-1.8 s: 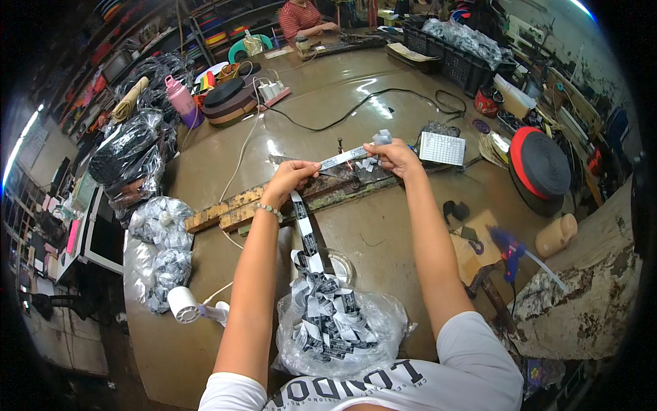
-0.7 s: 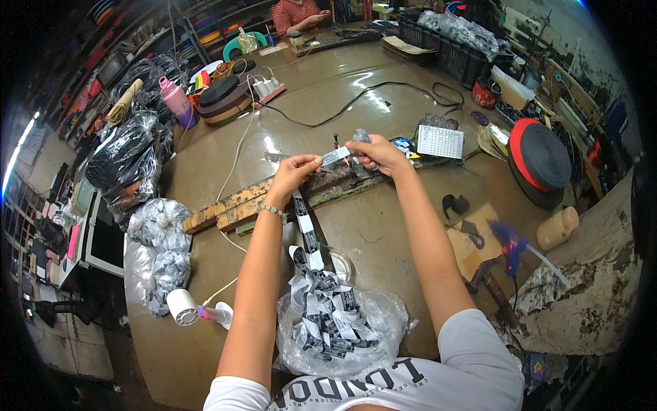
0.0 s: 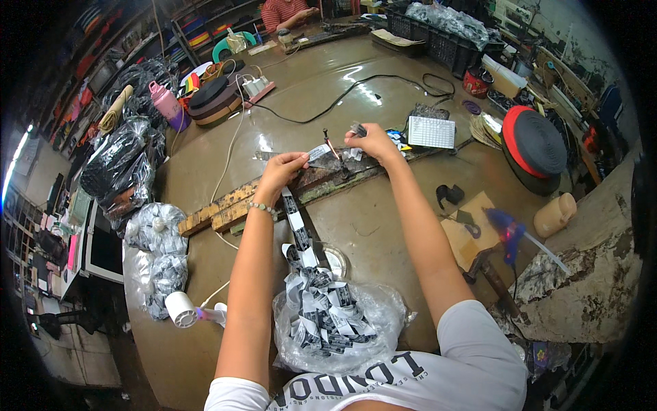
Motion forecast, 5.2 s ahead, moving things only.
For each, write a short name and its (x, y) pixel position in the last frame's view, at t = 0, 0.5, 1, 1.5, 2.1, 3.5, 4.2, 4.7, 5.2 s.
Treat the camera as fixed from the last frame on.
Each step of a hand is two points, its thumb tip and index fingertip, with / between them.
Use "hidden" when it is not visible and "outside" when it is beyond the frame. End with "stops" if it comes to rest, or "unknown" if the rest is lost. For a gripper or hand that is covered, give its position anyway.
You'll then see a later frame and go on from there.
long black-and-white printed label strip: (293, 211) (296, 206) (300, 205) (302, 206) (239, 311) outside (320, 315) (494, 157) hidden
small round clear container: (328, 262) (328, 262) (328, 262) (328, 262) (328, 262) (376, 249) (381, 242) stops
small stack of cut labels: (358, 129) (360, 126) (362, 129) (364, 134) (327, 199) (377, 235) (381, 240) stops
left hand: (307, 156)/(310, 157) (312, 154)/(313, 159) (316, 155)/(317, 161) (319, 156)/(319, 160) (190, 247)/(220, 211) outside (343, 357)/(335, 339) (347, 317)/(346, 301) (297, 385)/(303, 310)
right hand: (342, 136)/(348, 139) (344, 132)/(350, 137) (348, 137)/(356, 140) (350, 142)/(358, 145) (322, 224)/(318, 214) (360, 249)/(356, 226) (431, 14)/outside (608, 165)/(602, 138) (608, 194)/(595, 143)

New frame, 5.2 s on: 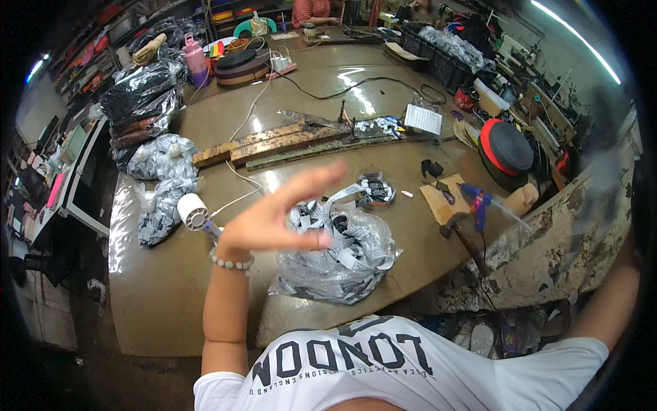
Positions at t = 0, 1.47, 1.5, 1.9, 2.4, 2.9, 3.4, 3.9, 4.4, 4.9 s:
long black-and-white printed label strip: hidden (319, 160) (318, 161) (317, 162) (326, 168) (326, 169) (325, 173) (324, 166) (317, 164) (316, 165)
left hand: (330, 239)/(346, 169) (329, 127)/(329, 129) (328, 128)/(328, 129) (334, 118)/(332, 118) (338, 119)/(338, 121) (338, 119)/(338, 122) (339, 122)/(338, 125) (337, 114)/(338, 119) (333, 119)/(333, 122) (332, 121)/(332, 123)
right hand: (543, 137)/(533, 110) (348, 121)/(344, 121) (348, 121)/(344, 122) (349, 114)/(346, 113) (351, 114)/(351, 119) (349, 117)/(350, 123) (349, 121)/(352, 125) (352, 109)/(355, 114) (365, 111)/(365, 115) (364, 114)/(364, 117)

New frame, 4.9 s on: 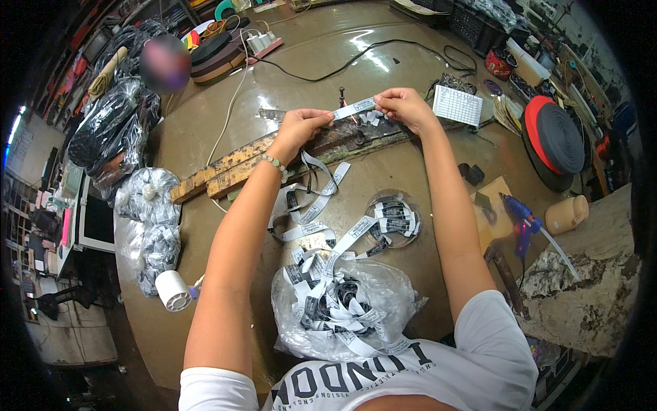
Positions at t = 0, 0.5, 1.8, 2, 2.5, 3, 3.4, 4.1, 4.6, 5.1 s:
long black-and-white printed label strip: (318, 177) (318, 178) (321, 177) (318, 175) (296, 174) (297, 173) (299, 171) (303, 170) (304, 165) (298, 179)
small stack of cut labels: hidden (391, 104) (386, 96) (392, 86) (390, 93) (394, 95) (386, 98) (368, 104) (377, 91) (390, 95)
left hand: (330, 116)/(333, 117) (329, 115)/(331, 116) (333, 114)/(334, 116) (336, 104)/(337, 106) (323, 116)/(323, 119) (330, 116)/(329, 118) (328, 115)/(326, 115) (334, 116)/(332, 116) (336, 106)/(335, 107) (321, 116)/(322, 117)
right hand: (375, 100)/(374, 102) (390, 83)/(391, 88) (366, 105)/(370, 106) (366, 90)/(367, 92) (369, 97)/(371, 101) (373, 100)/(374, 103) (385, 87)/(383, 93) (351, 108)/(353, 113) (356, 96)/(363, 103) (373, 98)/(380, 105)

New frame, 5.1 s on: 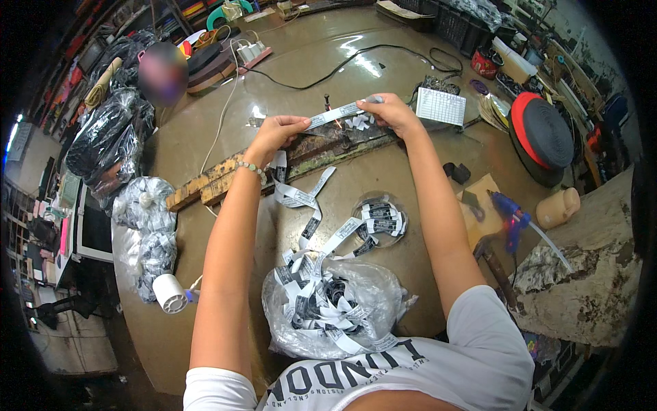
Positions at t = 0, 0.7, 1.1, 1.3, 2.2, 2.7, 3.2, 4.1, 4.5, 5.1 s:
long black-and-white printed label strip: (287, 185) (292, 184) (296, 182) (295, 184) (294, 184) (294, 163) (296, 165) (301, 167) (301, 169) (294, 160)
small stack of cut labels: (375, 100) (373, 101) (355, 106) (358, 104) (365, 106) (376, 98) (377, 102) (353, 105) (358, 108) (367, 98)
right hand: (358, 103)/(365, 110) (358, 104)/(361, 108) (345, 104)/(344, 109) (339, 106)/(340, 112) (345, 110)/(349, 112) (354, 100)/(359, 106) (357, 106)/(362, 111) (336, 111)/(336, 115) (343, 116)/(347, 115) (346, 102)/(350, 108)

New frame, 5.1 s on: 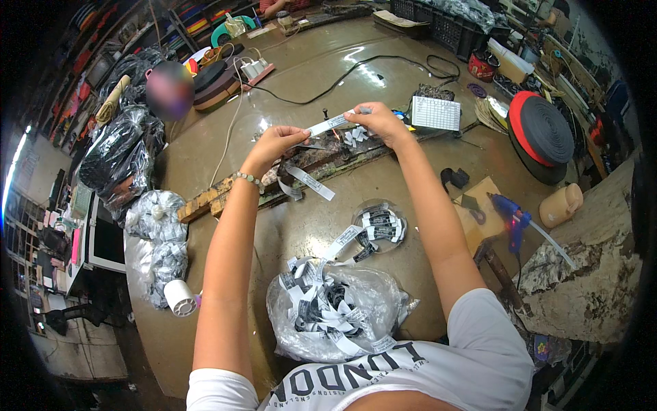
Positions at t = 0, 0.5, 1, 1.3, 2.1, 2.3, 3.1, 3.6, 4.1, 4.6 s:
long black-and-white printed label strip: (298, 173) (305, 172) (310, 161) (310, 168) (300, 175) (300, 175) (294, 235) (272, 305) (291, 311) hidden
clear plastic bag of labels: (336, 311) (336, 311) (336, 311) (336, 311) (336, 311) (336, 311) (336, 311) (336, 311) (336, 324) (337, 338)
small stack of cut labels: (364, 110) (348, 109) (351, 112) (359, 107) (371, 112) (372, 112) (384, 185) (382, 205) (380, 224) (380, 224)
left hand: (307, 133)/(309, 139) (321, 120)/(326, 135) (301, 107)/(324, 129) (313, 128)/(314, 134) (314, 136)/(310, 145) (314, 137)/(313, 145) (280, 243)/(285, 241) (237, 316)/(247, 301) (300, 346)/(297, 329) outside/(268, 407)
right hand: (344, 115)/(349, 121) (327, 118)/(333, 121) (329, 123)/(337, 127) (337, 115)/(343, 120) (353, 116)/(358, 122) (354, 118)/(359, 123) (371, 194)/(374, 191) (351, 255)/(330, 240) (333, 329)/(297, 318) (348, 363)/(327, 351)

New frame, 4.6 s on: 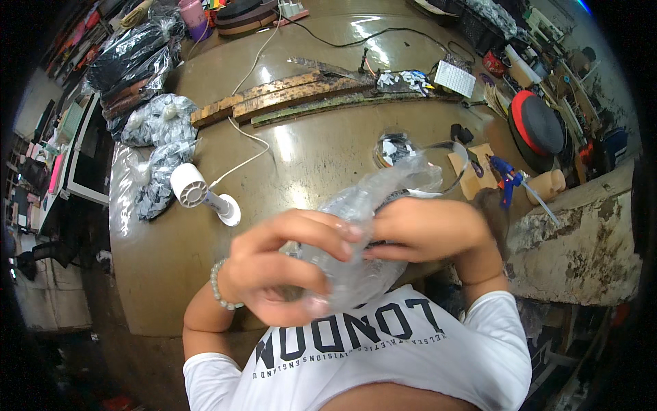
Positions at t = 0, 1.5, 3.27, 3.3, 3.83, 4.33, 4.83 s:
clear plastic bag of labels: (359, 241) (371, 231) (387, 246) (393, 249) (347, 247) (395, 232) (312, 190)
left hand: (326, 304)/(321, 284) (325, 335)/(276, 241) (385, 220)/(395, 181) (390, 223)/(407, 182) (346, 301)/(363, 256) (373, 234)/(382, 219) (353, 210)/(354, 182)
right hand: (379, 260)/(356, 247) (528, 207)/(488, 156) (378, 249)/(381, 196) (371, 249)/(376, 203) (339, 253)/(339, 228) (422, 200)/(450, 149) (410, 178)/(410, 171)

